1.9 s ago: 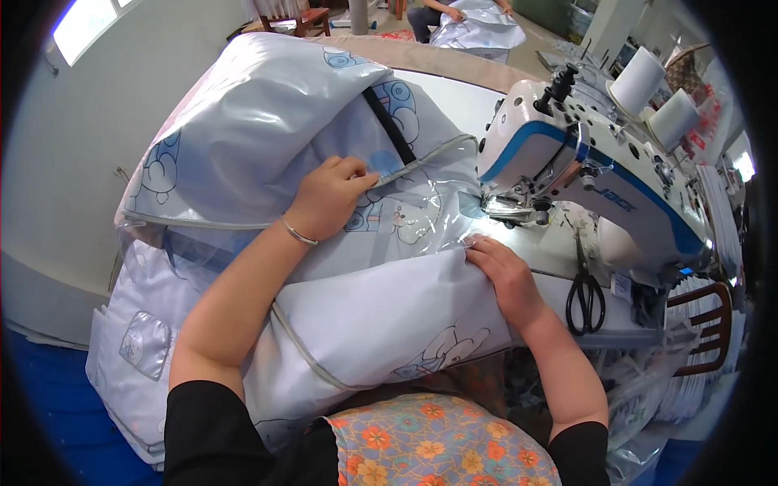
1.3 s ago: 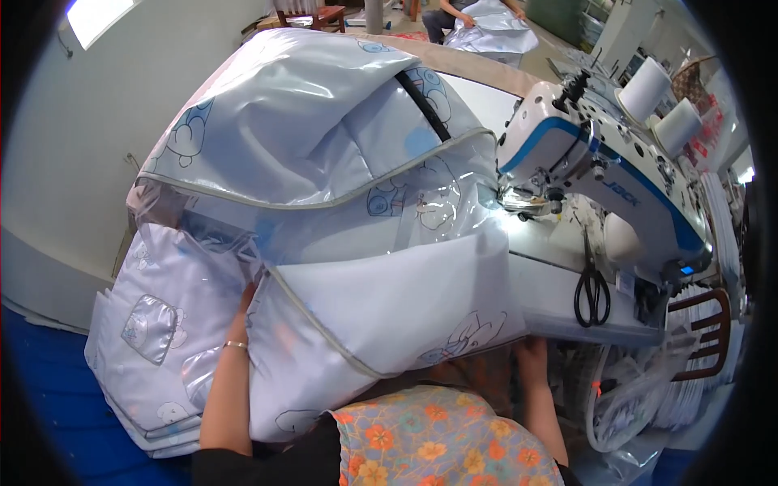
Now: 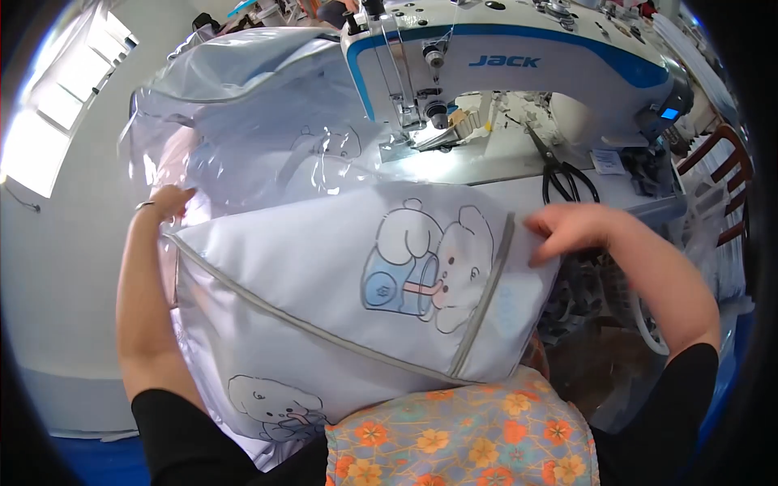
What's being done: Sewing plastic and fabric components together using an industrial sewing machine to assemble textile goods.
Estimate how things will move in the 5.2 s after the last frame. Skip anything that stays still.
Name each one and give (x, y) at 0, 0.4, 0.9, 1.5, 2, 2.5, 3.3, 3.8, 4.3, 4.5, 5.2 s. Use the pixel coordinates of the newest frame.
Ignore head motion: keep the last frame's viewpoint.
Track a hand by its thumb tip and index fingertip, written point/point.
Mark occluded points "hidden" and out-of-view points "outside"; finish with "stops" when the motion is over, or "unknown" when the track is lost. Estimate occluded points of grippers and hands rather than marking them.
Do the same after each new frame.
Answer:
puppy-print fabric cover with clear plastic panel: (328, 231) (326, 241) (342, 232) (336, 217) (341, 218) (334, 213) (331, 210) (326, 198) (330, 189) (331, 191) (324, 196)
left hand: (201, 176)/(192, 181) (378, 195)/(391, 161) (410, 207)/(418, 192) (411, 187)/(415, 180) (413, 161)/(408, 165) (408, 168)/(412, 162) (369, 147)/(380, 135) (390, 158)/(394, 150) (402, 178)/(402, 176) (405, 172)/(401, 174) (400, 172)/(401, 169)
right hand: (537, 259)/(529, 245) (462, 228)/(447, 201) (477, 232)/(457, 224) (457, 216)/(440, 202) (433, 206)/(423, 187) (442, 204)/(429, 184) (427, 186)/(418, 169) (428, 195)/(421, 176) (427, 193)/(420, 175) (432, 196)/(422, 178) (429, 194)/(423, 182)

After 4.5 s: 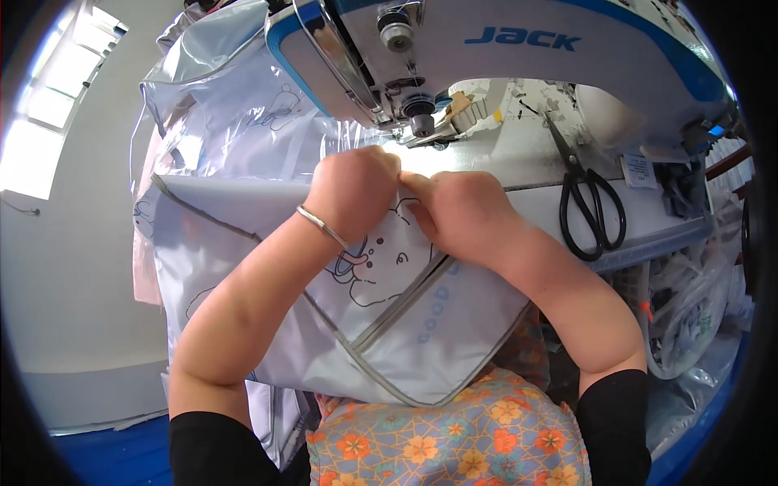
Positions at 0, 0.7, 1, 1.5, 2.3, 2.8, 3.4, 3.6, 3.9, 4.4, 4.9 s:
puppy-print fabric cover with clear plastic panel: (298, 200) (291, 206) (290, 201) (298, 200) (296, 191) (285, 215) (281, 186) (252, 197) (274, 196) (229, 207) (264, 182)
left hand: (386, 173)/(383, 173) (381, 171)/(383, 166) (382, 163)/(384, 164) (395, 183)/(396, 179) (394, 179)/(400, 178) (307, 353)/(294, 323) (185, 188)/(181, 175) (194, 208)/(189, 195) (217, 244)/(221, 224) (148, 173)/(137, 156) (182, 137)/(191, 135)
right hand: (418, 203)/(407, 180) (414, 200)/(409, 185) (413, 198)/(406, 184) (431, 198)/(418, 187) (419, 193)/(417, 185) (426, 175)/(415, 159) (390, 371)/(376, 322) (329, 355)/(323, 334) (399, 356)/(391, 351) (325, 280)/(300, 246) (322, 282)/(300, 250)

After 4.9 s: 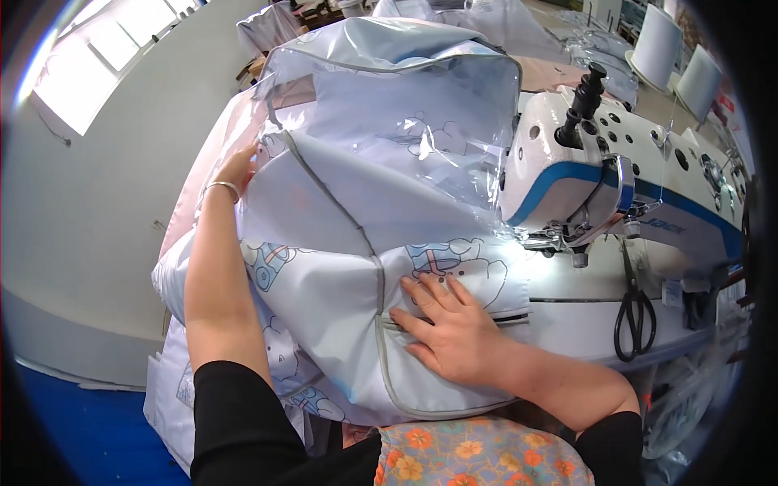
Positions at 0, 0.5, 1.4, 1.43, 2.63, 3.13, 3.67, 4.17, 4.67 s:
puppy-print fabric cover with clear plastic panel: (359, 225) (346, 227) (334, 298) (339, 299) (369, 323) (372, 296) (384, 277) (356, 239) (352, 273)
right hand: (412, 346)/(399, 311) (404, 343)/(392, 310) (399, 330)/(389, 299) (399, 329)/(389, 299) (514, 421)/(503, 408) (525, 364)/(508, 352) (523, 367)/(494, 355) (428, 338)/(418, 303) (446, 407)/(421, 389)

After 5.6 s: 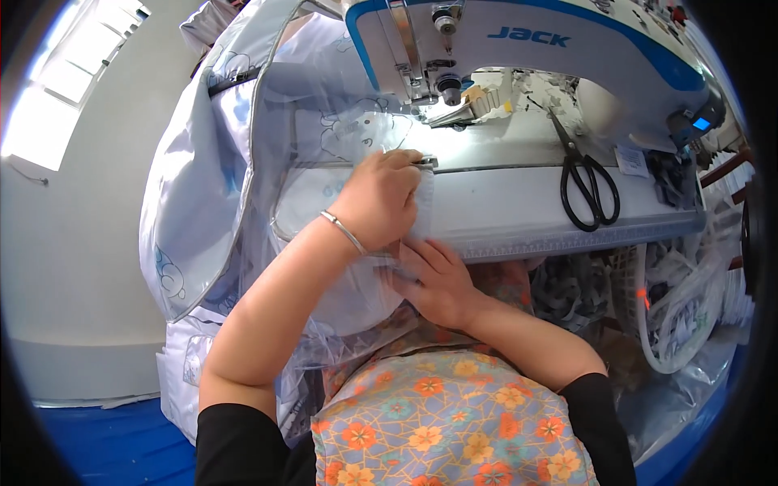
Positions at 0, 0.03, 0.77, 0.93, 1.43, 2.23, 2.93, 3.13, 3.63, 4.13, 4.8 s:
puppy-print fabric cover with clear plastic panel: (280, 194) (280, 194) (278, 183) (287, 180) (283, 190) (281, 188) (297, 174) (299, 171) (336, 187) (340, 200) (346, 200)
black scissors: (580, 173) (580, 173) (580, 173) (580, 173) (571, 177) (453, 196) (579, 155) stops
left hand: (404, 191)/(408, 181) (406, 193)/(409, 185) (427, 195)/(422, 154) (429, 197)/(425, 159) (409, 166)/(408, 160) (415, 156)/(413, 147) (411, 167)/(416, 154) (392, 162)/(396, 159) (380, 238)/(392, 209) (382, 267)/(394, 244) (386, 299)/(400, 280)
right hand: (408, 288)/(386, 278) (407, 284)/(386, 274) (424, 264)/(413, 254) (444, 264)/(427, 256) (577, 191)/(575, 159) (428, 173)/(441, 187) (452, 145)/(451, 136) (465, 199)/(464, 197) (684, 314)/(688, 313) (697, 304)/(695, 302) (725, 303)/(721, 301)

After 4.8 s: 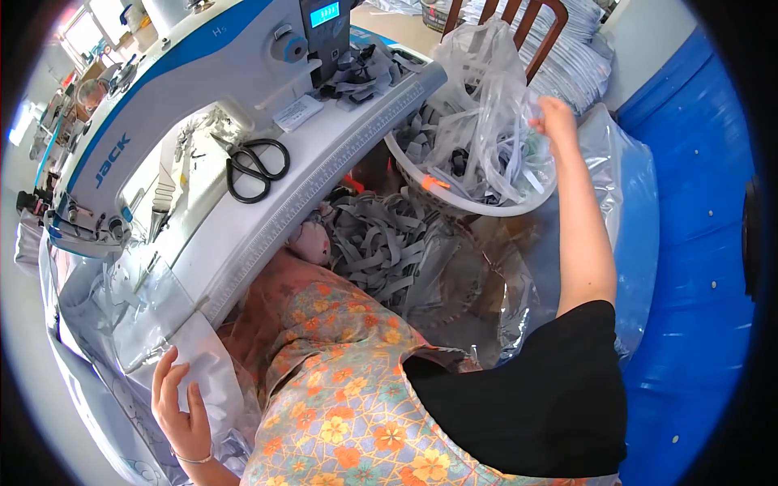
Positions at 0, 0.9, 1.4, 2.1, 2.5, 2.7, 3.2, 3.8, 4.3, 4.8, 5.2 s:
puppy-print fabric cover with clear plastic panel: (140, 340) (116, 377) (116, 377) (113, 376) (119, 358) (114, 358) (120, 361) (123, 364) (121, 355) stops
pale fabric strap: (525, 143) (184, 339) (228, 416) (142, 329) (167, 311) (170, 308) (178, 301) (160, 293) (154, 330) (144, 323) (143, 322)
left hand: (190, 384)/(185, 367) (163, 333)/(190, 293) (219, 429)/(216, 421) (153, 334)/(138, 320) (152, 288)/(155, 285) (153, 277)/(155, 275) (154, 268)/(153, 267) (129, 292)/(123, 284) (192, 430)/(190, 396) (163, 284)/(160, 264) (167, 283)/(159, 266)
right hand: (537, 98)/(533, 102) (158, 336)/(180, 334) (234, 334)/(234, 326) (135, 411)/(143, 416) (188, 322)/(166, 307) (141, 311)/(120, 300) (178, 316)/(163, 309) (175, 286)/(164, 281) (178, 284)/(169, 278) (233, 334)/(201, 331) (213, 336)/(186, 335)

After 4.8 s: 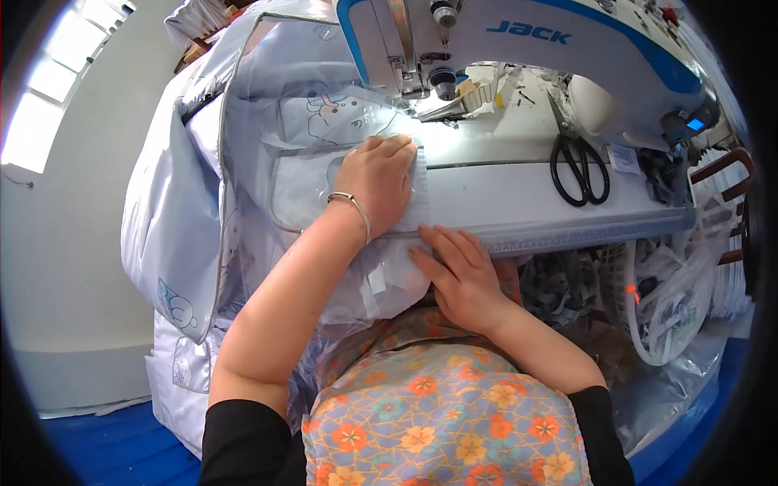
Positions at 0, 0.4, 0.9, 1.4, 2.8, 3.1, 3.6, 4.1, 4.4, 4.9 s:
puppy-print fabric cover with clear plastic panel: (274, 188) (265, 188) (264, 189) (264, 188) (269, 174) (267, 179) (263, 172) (264, 170) (255, 182) (259, 195)
pale fabric strap: (337, 182) (336, 180) (334, 175) (334, 172) (344, 149) (347, 147) (346, 133) (344, 120) (347, 131) (347, 131)
left hand: (401, 169)/(413, 148) (407, 172)/(410, 149) (397, 164)/(404, 135) (403, 165)/(410, 139) (414, 195)/(409, 167) (393, 203)/(399, 186) (408, 190)/(406, 188) (386, 191)/(390, 175) (348, 226)/(356, 180) (399, 239)/(387, 206)
right hand: (437, 277)/(415, 251) (427, 268)/(403, 245) (444, 151)/(433, 141) (443, 129)/(429, 127) (451, 234)/(442, 218) (433, 267)/(414, 239) (426, 240)/(408, 221) (417, 228)/(394, 187) (363, 280)/(341, 266) (398, 290)/(376, 294)

